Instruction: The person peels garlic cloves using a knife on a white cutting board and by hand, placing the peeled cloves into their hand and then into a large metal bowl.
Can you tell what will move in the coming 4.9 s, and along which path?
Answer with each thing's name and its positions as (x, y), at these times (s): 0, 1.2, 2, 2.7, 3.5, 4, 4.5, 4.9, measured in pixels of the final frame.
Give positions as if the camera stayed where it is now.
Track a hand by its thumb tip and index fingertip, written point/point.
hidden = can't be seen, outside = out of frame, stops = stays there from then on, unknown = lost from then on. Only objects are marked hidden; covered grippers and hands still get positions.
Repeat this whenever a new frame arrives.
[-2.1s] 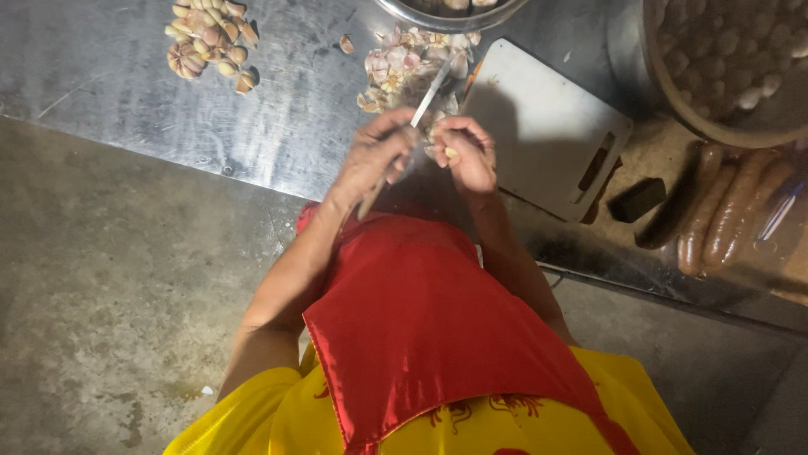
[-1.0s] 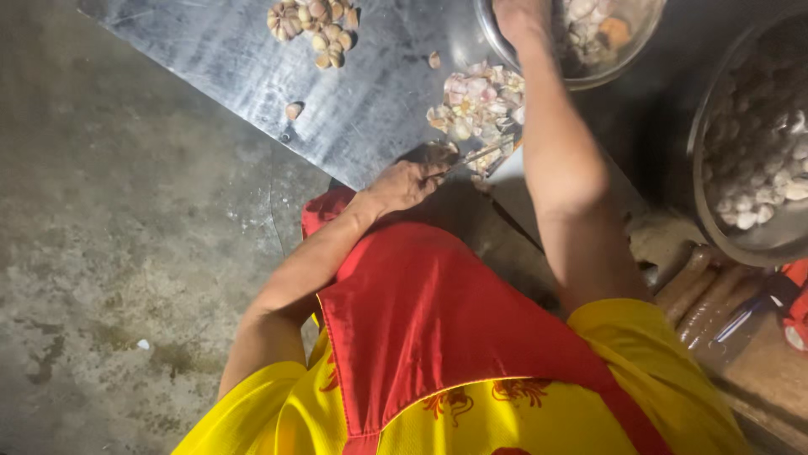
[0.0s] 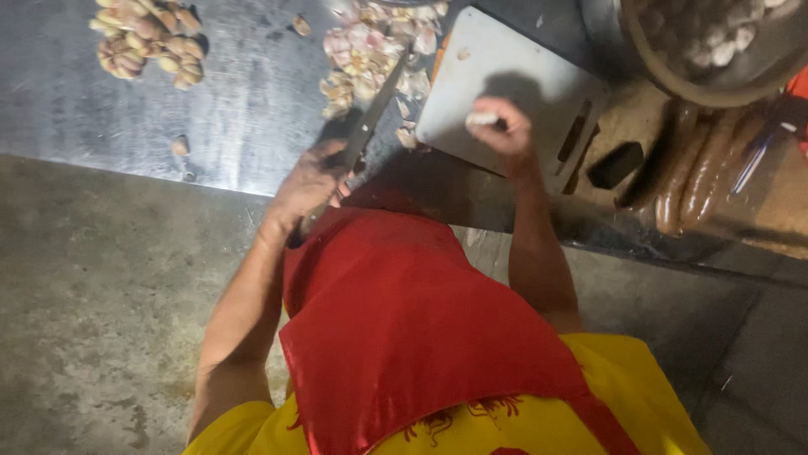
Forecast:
long knife with wooden handle: (359, 139) (429, 129) (427, 128) (427, 126) (441, 117) (431, 135) (418, 157) (419, 156)
garlic bulb: (482, 120) (445, 101) (446, 101) (438, 109) (441, 120) (437, 123) (454, 131) (447, 138)
left hand: (347, 173)/(355, 155) (403, 184)/(398, 172) (396, 181)/(393, 174) (392, 177)/(389, 168) (409, 168)/(411, 162) (353, 188)/(347, 171) (388, 199)/(382, 195) (392, 192)/(386, 186)
right hand: (472, 127)/(475, 101) (446, 111)/(452, 89) (447, 114)/(450, 96) (439, 120)/(446, 103) (441, 129)/(448, 112) (448, 139)/(447, 111) (456, 140)/(462, 125) (446, 140)/(457, 124)

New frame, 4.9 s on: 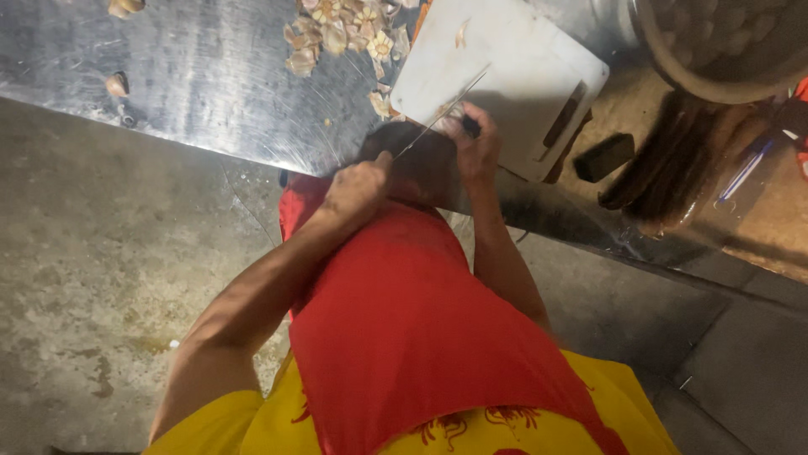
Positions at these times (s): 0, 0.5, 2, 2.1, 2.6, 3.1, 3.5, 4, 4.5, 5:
long knife with wooden handle: (418, 136) (425, 108) (402, 121) (434, 127) (423, 123) (377, 110) (422, 111) (429, 126) (377, 93) (415, 121)
garlic bulb: (448, 120) (441, 114) (449, 120) (446, 128) (429, 109) (426, 112) (426, 116) (417, 116) stops
left hand: (386, 172)/(380, 165) (391, 144)/(381, 155) (393, 154)/(401, 111) (413, 162)/(404, 107) (414, 160)/(413, 109) (387, 126)/(382, 85) (413, 147)/(409, 97) (412, 165)/(407, 107) (379, 113)/(379, 79) (410, 150)/(406, 103)
right hand: (447, 122)/(460, 107) (443, 124)/(455, 107) (458, 140)/(456, 99) (448, 135)/(447, 102) (424, 128)/(423, 101) (429, 121)/(434, 90) (424, 127)/(432, 94) (420, 122)/(421, 95) (422, 134)/(425, 107) (416, 132)/(416, 103)

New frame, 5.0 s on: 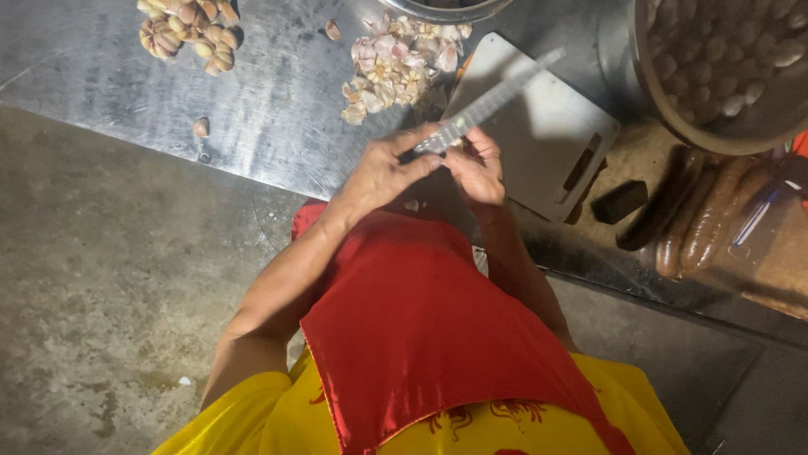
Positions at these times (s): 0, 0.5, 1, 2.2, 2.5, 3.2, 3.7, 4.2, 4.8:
long knife with wooden handle: (446, 135) (439, 133) (416, 141) (449, 137) (415, 134) (441, 139) (454, 139) (416, 122) (447, 145)
left hand: (440, 161)/(439, 121) (435, 161)/(432, 122) (418, 147)/(419, 127) (438, 168)/(436, 128) (415, 141)/(414, 121) (430, 167)/(433, 130) (436, 171)/(431, 126) (413, 147)/(408, 121) (435, 174)/(428, 124)

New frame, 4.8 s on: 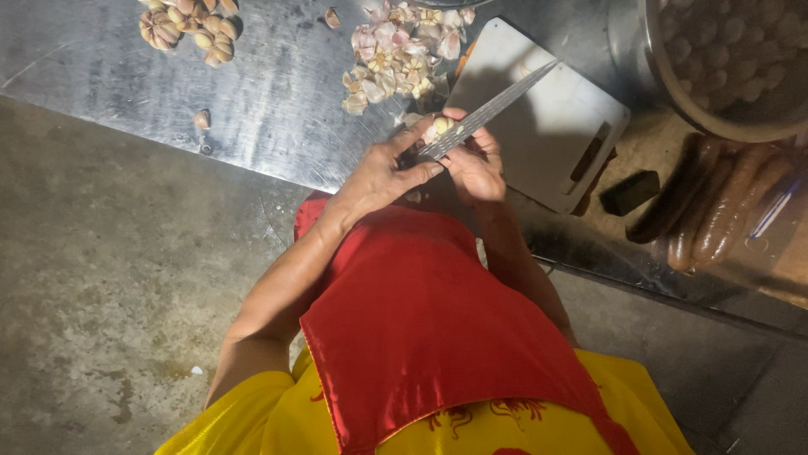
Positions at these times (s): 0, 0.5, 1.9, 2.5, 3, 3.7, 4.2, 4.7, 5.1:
long knife with wooden handle: (448, 140) (437, 131) (401, 105) hidden hidden (321, 121) (321, 121) (321, 121) (356, 123)
garlic bulb: (441, 130) (452, 135) (492, 125) (544, 91) (392, 76) hidden hidden hidden hidden
left hand: (436, 171)/(428, 119) (432, 160)/(432, 119) (394, 126)/(397, 95) (400, 153)/(414, 137) (380, 153)/(379, 116) (251, 112)/(190, 75) (234, 25)/outside (301, 119)/(299, 102) (333, 171)/(332, 131)
right hand: (447, 141)/(449, 112) (446, 143)/(449, 119) (514, 106)/(495, 108) (532, 95)/(545, 68) (373, 90)/(380, 68) (314, 73)/(303, 46) outside unknown

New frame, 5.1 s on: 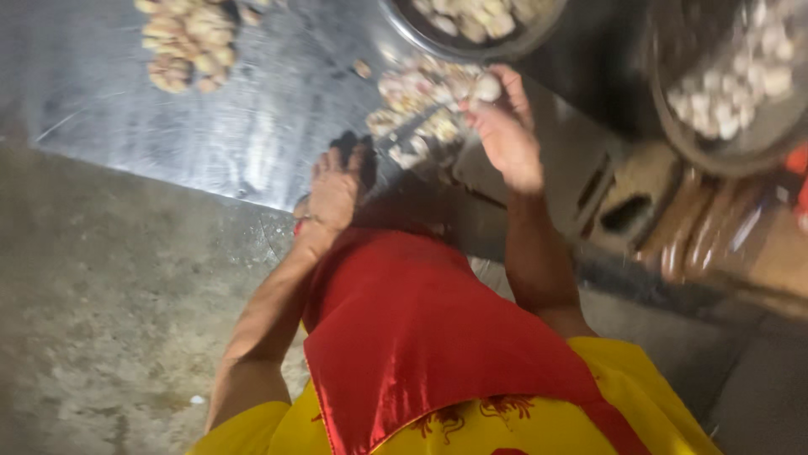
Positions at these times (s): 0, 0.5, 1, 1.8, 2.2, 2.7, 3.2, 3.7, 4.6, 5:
long knife with wooden handle: (386, 139) (456, 140) (447, 155) (467, 158) (467, 157) (468, 155) (477, 132) (477, 124) (461, 150) (465, 141)
garlic bulb: (486, 87) (518, 164) (499, 153) (491, 139) (489, 140) (483, 142) (479, 138) (477, 143) (476, 143) (479, 137)
left hand: (353, 181)/(356, 144) (405, 179)/(412, 167) (415, 198)/(418, 176) (426, 209)/(432, 184) (428, 210)/(430, 193) (435, 196)/(435, 187) (446, 179)/(442, 171) (448, 167)/(448, 155) (431, 186)/(430, 173) (437, 177)/(434, 162)
right hand: (479, 103)/(491, 68) (508, 171)/(522, 152) (498, 163)/(507, 141) (491, 150)/(499, 130) (490, 149)/(498, 129) (484, 150)/(491, 131) (478, 147)/(482, 130) (474, 151)/(485, 132) (471, 151)/(477, 133) (472, 147)/(483, 131)

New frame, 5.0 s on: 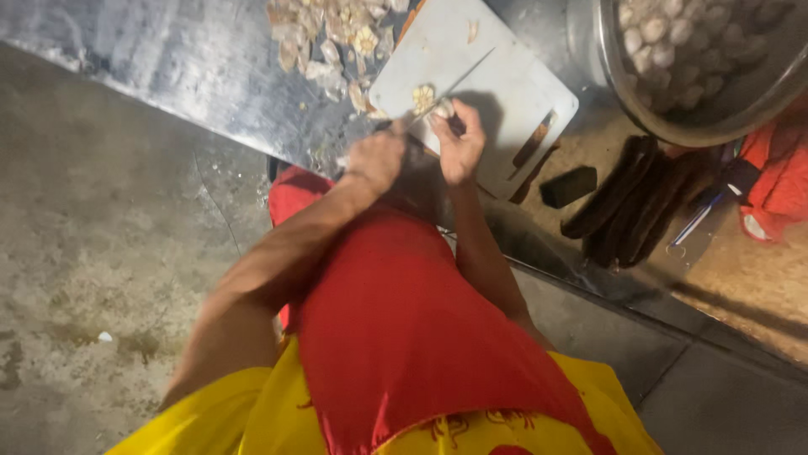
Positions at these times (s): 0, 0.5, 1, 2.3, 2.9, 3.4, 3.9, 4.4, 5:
long knife with wooden handle: (427, 112) (396, 117) (437, 131) (374, 85) (414, 126) (411, 112) (407, 117) (374, 98) (249, 42)
garlic bulb: (443, 109) (434, 109) (444, 130) (442, 149) (440, 143) (449, 143) (425, 144) (416, 132) (416, 129)
garlic root-end slice: (423, 95) (419, 85) (427, 117) hidden hidden hidden hidden hidden hidden
left hand: (396, 148)/(395, 132) (383, 151)/(381, 116) (427, 158)/(419, 117) (381, 101)/(384, 88) (418, 141)/(419, 112) (398, 132)/(416, 120) (400, 129)/(401, 100) (397, 126)/(388, 111) (280, 60)/(281, 54)
right hand: (434, 120)/(448, 103) (436, 129)/(447, 90) (444, 143)/(444, 114) (459, 137)/(449, 122) (448, 144)/(441, 114) (456, 128)/(449, 116) (419, 136)/(413, 134) (389, 146)/(390, 120) (428, 131)/(414, 103)

